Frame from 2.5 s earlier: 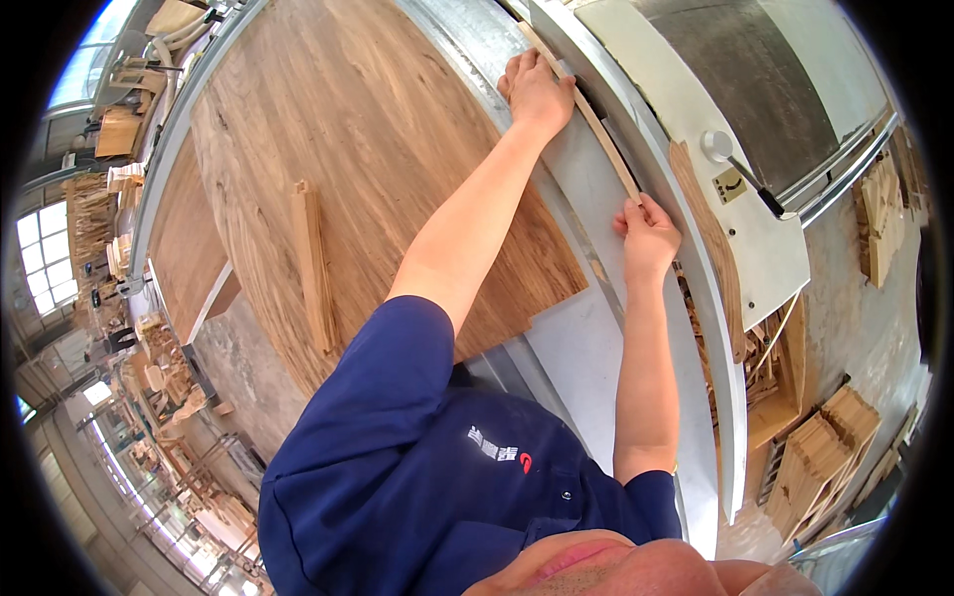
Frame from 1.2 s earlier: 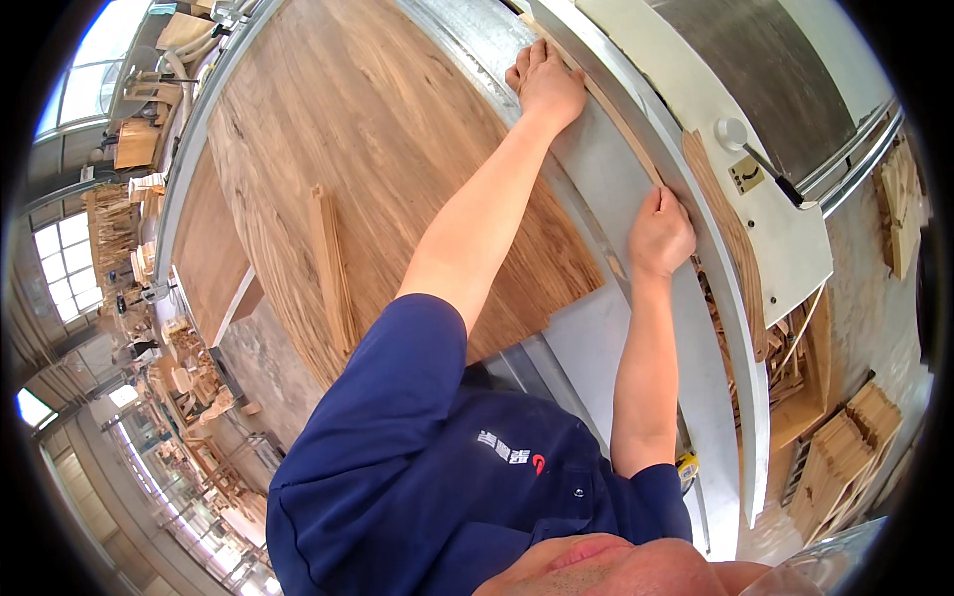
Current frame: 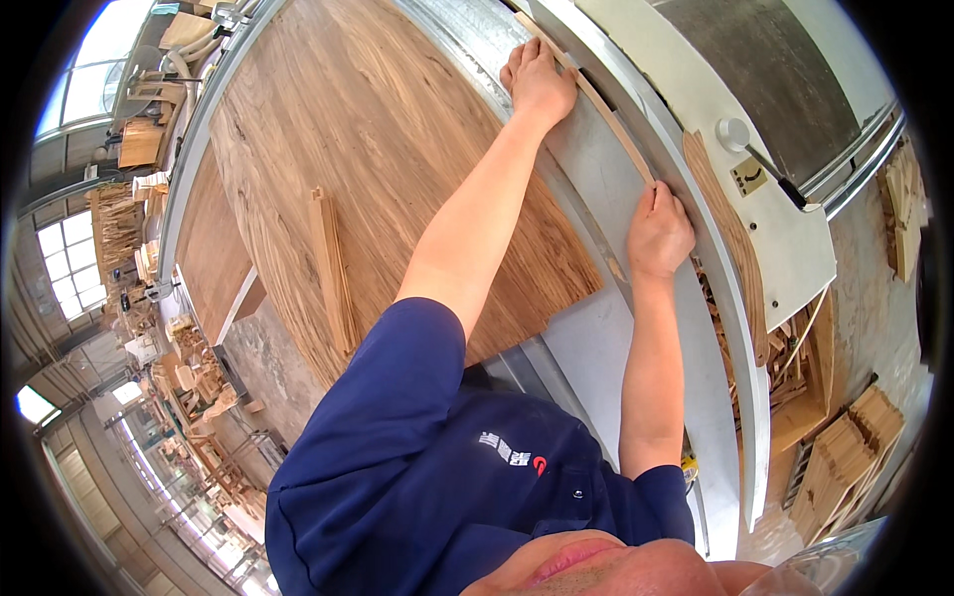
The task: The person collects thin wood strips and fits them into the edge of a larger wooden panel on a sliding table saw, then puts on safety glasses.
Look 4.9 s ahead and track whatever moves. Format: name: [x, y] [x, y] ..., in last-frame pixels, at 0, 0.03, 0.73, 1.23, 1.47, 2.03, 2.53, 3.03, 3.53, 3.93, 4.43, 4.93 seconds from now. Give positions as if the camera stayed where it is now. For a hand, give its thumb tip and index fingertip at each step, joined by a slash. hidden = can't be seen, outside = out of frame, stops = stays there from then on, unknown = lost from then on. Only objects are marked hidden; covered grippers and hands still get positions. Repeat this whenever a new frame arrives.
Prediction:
thin pale wood strip: [599, 103] [599, 103] [591, 93] [598, 105] [598, 104] [593, 98] [590, 92] [585, 87] [580, 77] [574, 71] [596, 102] [579, 147]
left hand: [570, 69]/[548, 40] [570, 69]/[548, 40] [564, 61]/[540, 32] [570, 70]/[547, 41] [570, 70]/[548, 41] [568, 68]/[543, 36] [564, 60]/[538, 30] [560, 53]/[533, 26] [553, 45]/[526, 25] [547, 40]/[527, 24] [573, 69]/[546, 53] [572, 95]/[566, 97]
right hand: [649, 189]/[655, 190] [649, 188]/[655, 189] [641, 177]/[646, 184] [648, 191]/[651, 194] [648, 191]/[652, 191] [647, 186]/[650, 190] [643, 177]/[646, 185] [638, 168]/[640, 178] [631, 155]/[632, 166] [627, 146]/[627, 159] [649, 188]/[648, 198] [595, 248]/[603, 248]

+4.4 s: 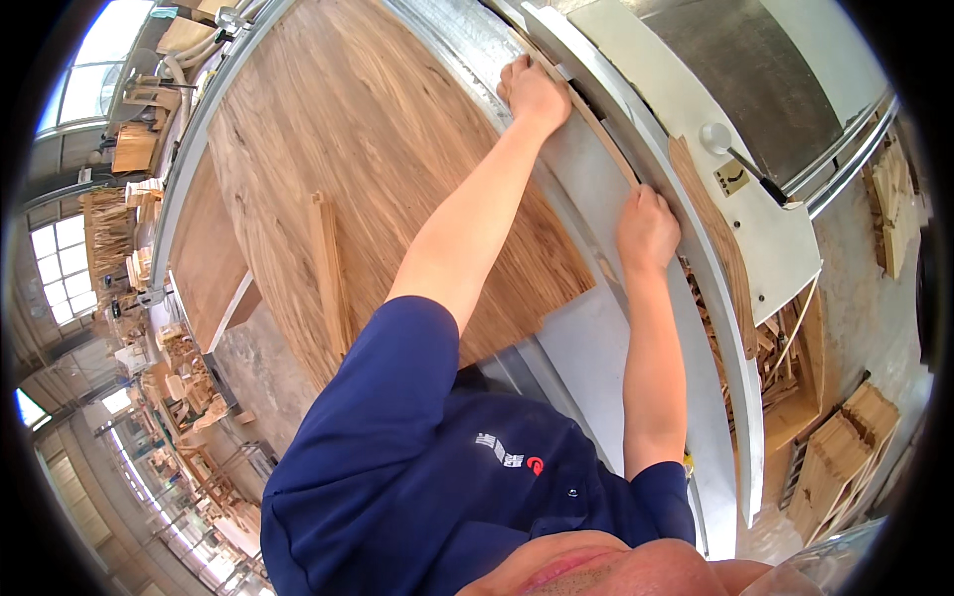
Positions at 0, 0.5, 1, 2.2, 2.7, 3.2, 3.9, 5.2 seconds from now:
thin pale wood strip: [586, 112] [569, 154] [561, 160] [419, 344] [522, 448] [435, 440] [408, 445] [430, 451]
bundle of brown wood strips: [329, 276] [329, 276] [329, 276] [329, 276] [329, 276] [334, 300] [285, 371] [320, 367]
left hand: [563, 80]/[538, 65] [563, 105]/[557, 107] [536, 190]/[546, 171] [426, 349]/[440, 340] [372, 325]/[335, 299] [318, 301]/[333, 290] [265, 369]/[277, 365] [363, 410]/[351, 376]
right hand: [636, 192]/[636, 202] [586, 250]/[594, 249] [623, 174]/[625, 147] [736, 391]/[729, 345] [505, 436]/[496, 416] [430, 445]/[431, 436] [401, 448]/[406, 443] [433, 450]/[435, 433]

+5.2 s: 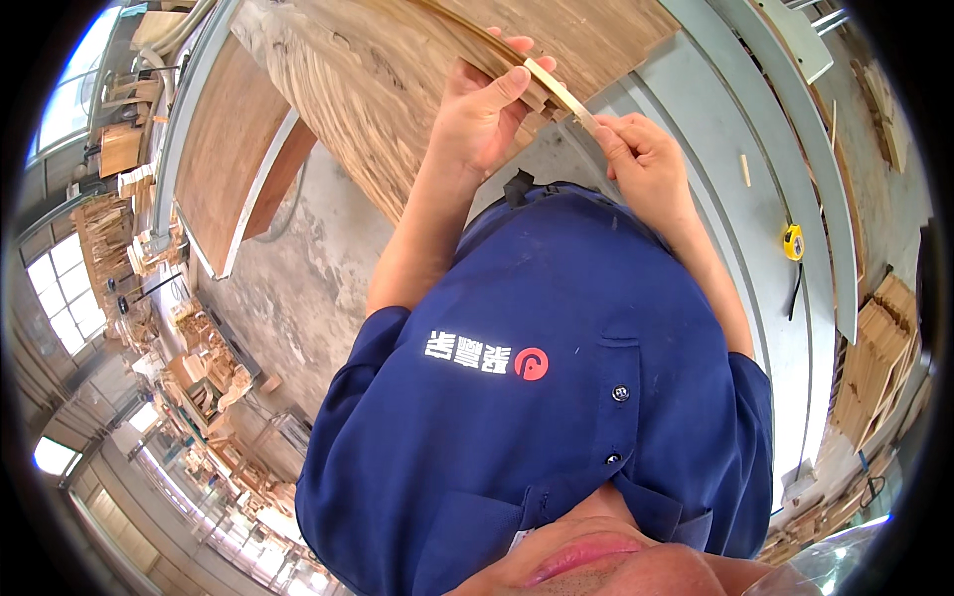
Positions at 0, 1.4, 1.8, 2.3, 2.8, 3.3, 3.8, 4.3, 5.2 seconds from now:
thin pale wood strip: [599, 131] [572, 104] [575, 113] [565, 111] [556, 112] [562, 110] [559, 106] [562, 102] [578, 123]
bundle of brown wood strips: [455, 33] [414, 23] [419, 38] [413, 35] [405, 27] [407, 19] [399, 22] [382, 16] [286, 126]
left hand: [516, 69]/[499, 33] [530, 78]/[495, 31] [531, 89]/[511, 45] [519, 82]/[503, 49] [517, 86]/[496, 49] [525, 97]/[507, 45] [522, 89]/[500, 46] [527, 86]/[498, 46] [531, 124]/[488, 68]
right hand: [602, 130]/[593, 126] [548, 96]/[549, 85] [555, 100]/[550, 91] [546, 100]/[540, 92] [535, 94]/[535, 96] [543, 92]/[541, 95] [558, 102]/[553, 74] [556, 108]/[546, 88] [547, 116]/[562, 92]

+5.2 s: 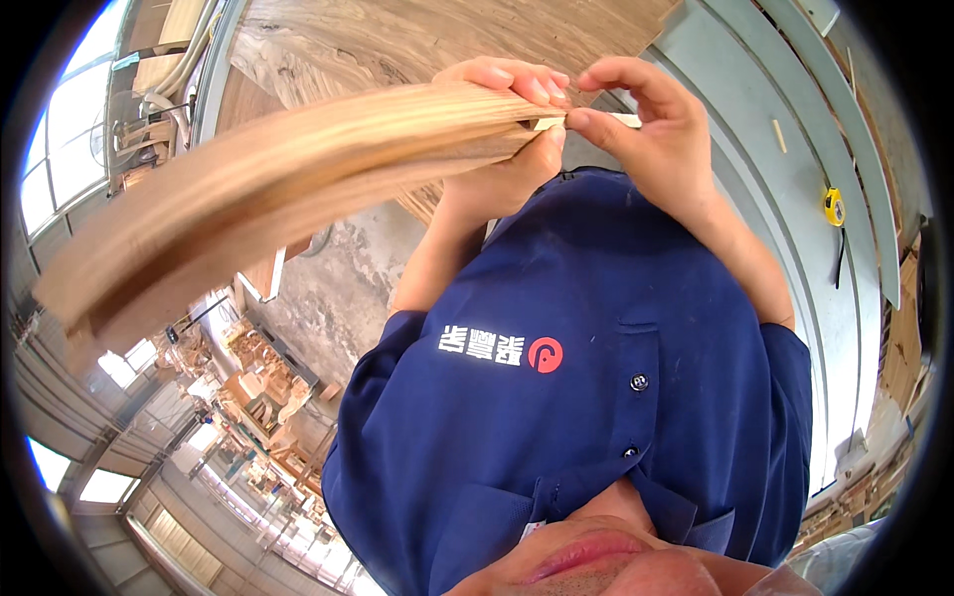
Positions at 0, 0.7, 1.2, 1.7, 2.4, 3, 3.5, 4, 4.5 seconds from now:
thin pale wood strip: [608, 119] [613, 140] [593, 136] [607, 135] [614, 127] [596, 150] [595, 151] [601, 149] [603, 150]
bundle of brown wood strips: [306, 167] [301, 178] [369, 65] [441, 38] [442, 33] [410, 57] [424, 58] [450, 56] [455, 58]
left hand: [560, 125]/[504, 76] [569, 134]/[504, 88] [554, 122]/[513, 68] [568, 109]/[554, 73] [574, 105]/[567, 75] [526, 109]/[494, 54] [540, 110]/[510, 60] [550, 111]/[531, 72] [557, 111]/[542, 69]
right hand: [575, 114]/[585, 86] [593, 155]/[596, 140] [587, 142]/[583, 130] [600, 128]/[594, 111] [599, 123]/[595, 95] [594, 166]/[586, 121] [593, 159]/[568, 117] [603, 160]/[572, 109] [602, 152]/[575, 104]

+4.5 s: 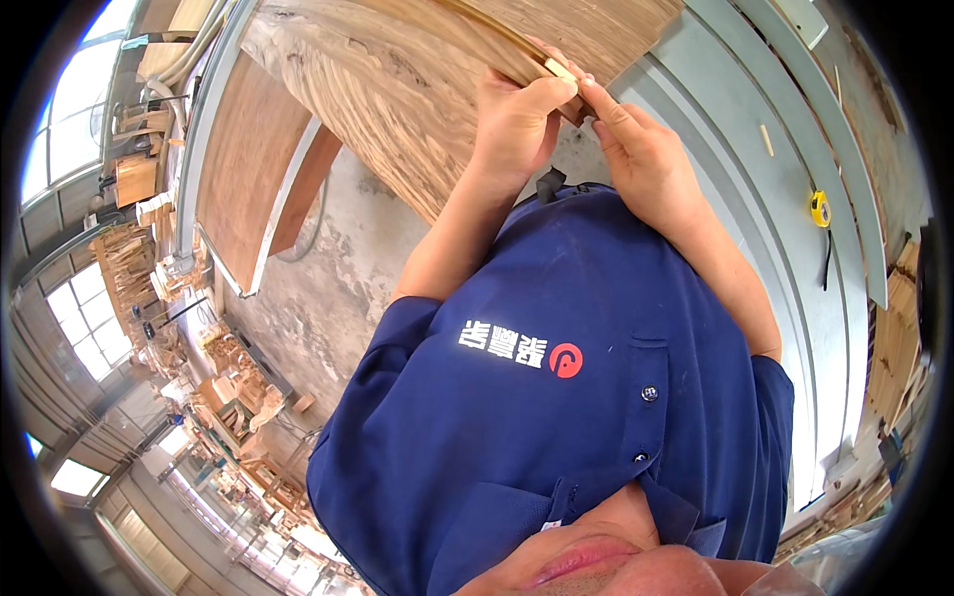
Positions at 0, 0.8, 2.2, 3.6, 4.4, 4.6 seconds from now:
thin pale wood strip: [607, 124] [617, 123] [613, 120] [668, 145] [655, 138] [671, 143]
bundle of brown wood strips: [477, 30] [480, 32] [439, 30] [491, 56] [481, 23] [509, 51]
left hand: [566, 85]/[554, 46] [568, 89]/[544, 39] [547, 90]/[519, 30] [577, 110]/[571, 71] [506, 65]/[511, 55] [481, 95]/[482, 81]
right hand: [604, 129]/[582, 81] [600, 127]/[603, 96] [588, 124]/[593, 83] [627, 133]/[630, 95] [640, 136]/[641, 127] [654, 136]/[657, 123]

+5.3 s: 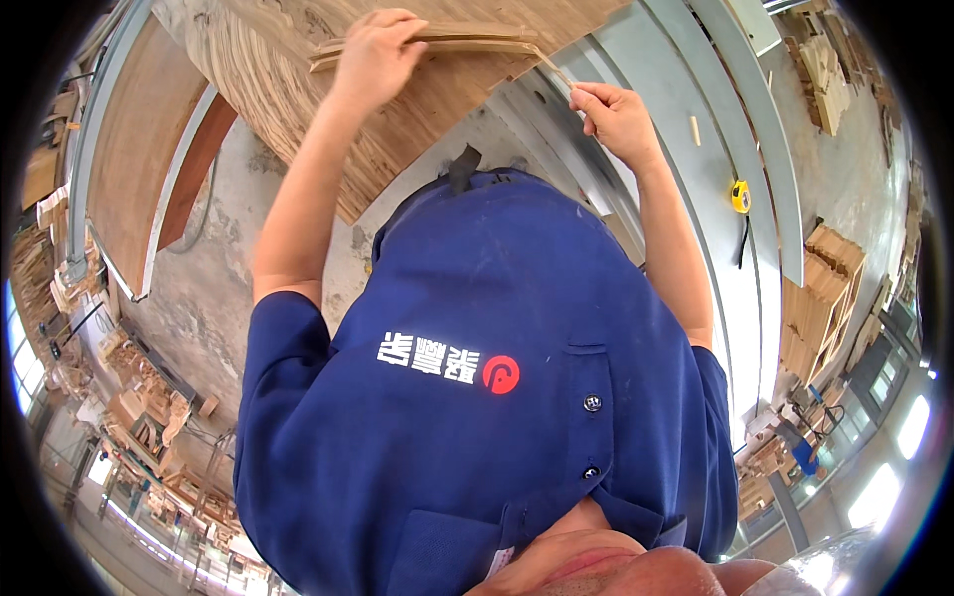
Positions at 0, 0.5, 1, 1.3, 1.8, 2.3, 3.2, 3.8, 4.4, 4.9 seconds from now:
thin pale wood strip: [601, 109] [612, 93] [598, 75] [596, 72] [584, 71] [582, 71] [569, 68] [564, 66] [566, 68] [573, 61]
left hand: [420, 42]/[423, 23] [453, 50]/[453, 46] [457, 59]/[450, 50] [476, 61]/[475, 53] [480, 71]/[497, 56] [483, 66]/[500, 52] [503, 66]/[499, 43] [492, 65]/[496, 47] [491, 63]/[497, 46] [500, 61]/[498, 42]
right hand: [572, 94]/[567, 93] [577, 81]/[580, 77] [563, 69]/[562, 65] [563, 70]/[563, 65] [547, 69]/[547, 64] [536, 68]/[540, 51] [521, 62]/[528, 42] [520, 60]/[521, 44] [538, 77]/[542, 47] [515, 62]/[516, 35]

